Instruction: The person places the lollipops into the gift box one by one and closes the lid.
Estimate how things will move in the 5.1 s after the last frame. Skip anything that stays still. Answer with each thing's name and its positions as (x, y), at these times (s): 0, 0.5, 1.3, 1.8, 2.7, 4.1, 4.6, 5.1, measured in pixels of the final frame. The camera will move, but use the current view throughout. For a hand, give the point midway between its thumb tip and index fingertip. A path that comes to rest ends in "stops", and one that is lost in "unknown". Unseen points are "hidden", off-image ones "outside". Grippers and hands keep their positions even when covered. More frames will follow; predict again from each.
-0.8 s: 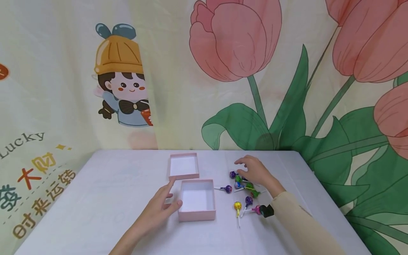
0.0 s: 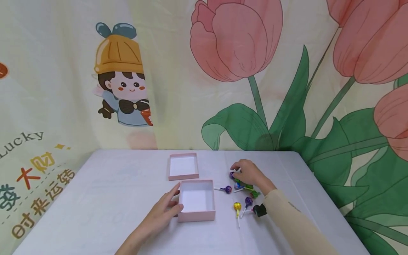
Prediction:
purple lollipop: (232, 175) (233, 174) (219, 170) (200, 176) (188, 188) (184, 193) stops
right hand: (221, 171) (221, 173) (208, 171) (190, 177) (178, 187) (174, 192) stops

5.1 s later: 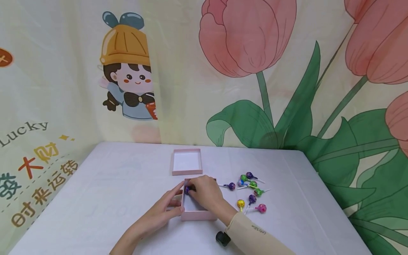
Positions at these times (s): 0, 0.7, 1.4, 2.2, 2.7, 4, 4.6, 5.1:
purple lollipop: (250, 175) (250, 175) (250, 175) (249, 175) (249, 175) (249, 170) (234, 168) (216, 170)
right hand: (178, 186) (184, 185) (235, 167) (238, 172) (237, 174) (237, 170) (222, 168) (206, 170)

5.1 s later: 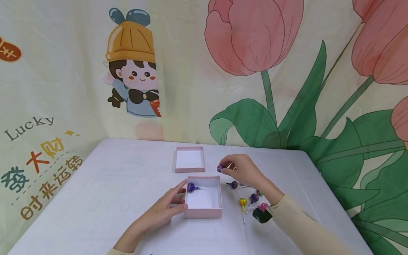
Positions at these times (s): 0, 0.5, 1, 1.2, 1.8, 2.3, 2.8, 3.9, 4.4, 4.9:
purple lollipop: (220, 168) (205, 174) (197, 181) (194, 184) (191, 187) (191, 190) (190, 191) (190, 193) stops
right hand: (209, 168) (194, 174) (186, 180) (185, 183) (182, 186) (182, 189) (180, 190) (180, 191) (189, 182) (215, 167)

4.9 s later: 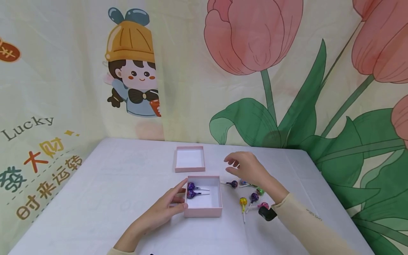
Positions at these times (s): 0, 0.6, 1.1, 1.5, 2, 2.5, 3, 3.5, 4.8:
green lollipop: (246, 176) (246, 176) (246, 176) (246, 176) (246, 176) (247, 172) (235, 167) (217, 169) (197, 183)
right hand: (215, 166) (233, 167) (234, 172) (234, 174) (233, 176) (234, 172) (223, 168) (206, 171) (186, 184)

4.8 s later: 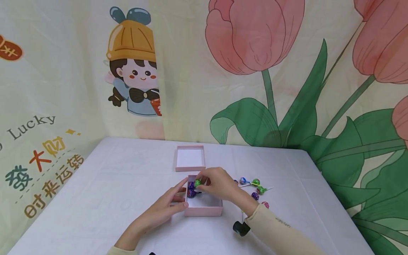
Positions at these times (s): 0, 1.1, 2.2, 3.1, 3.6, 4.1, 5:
green lollipop: (198, 183) (192, 192) (191, 196) (191, 198) stops
right hand: (187, 184) (182, 192) (182, 194) (181, 197) (181, 197) (181, 196) (204, 179)

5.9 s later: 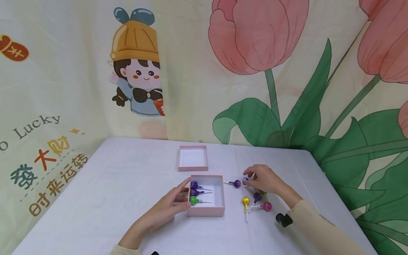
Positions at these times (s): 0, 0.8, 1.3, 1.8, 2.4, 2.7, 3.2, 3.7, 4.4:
blue lollipop: (245, 180) (245, 180) (238, 175) (219, 179) (204, 186) (198, 191) (195, 199) (193, 203) (192, 205)
right hand: (233, 178) (232, 179) (225, 176) (208, 179) (193, 186) (188, 191) (185, 198) (184, 201) (184, 204)

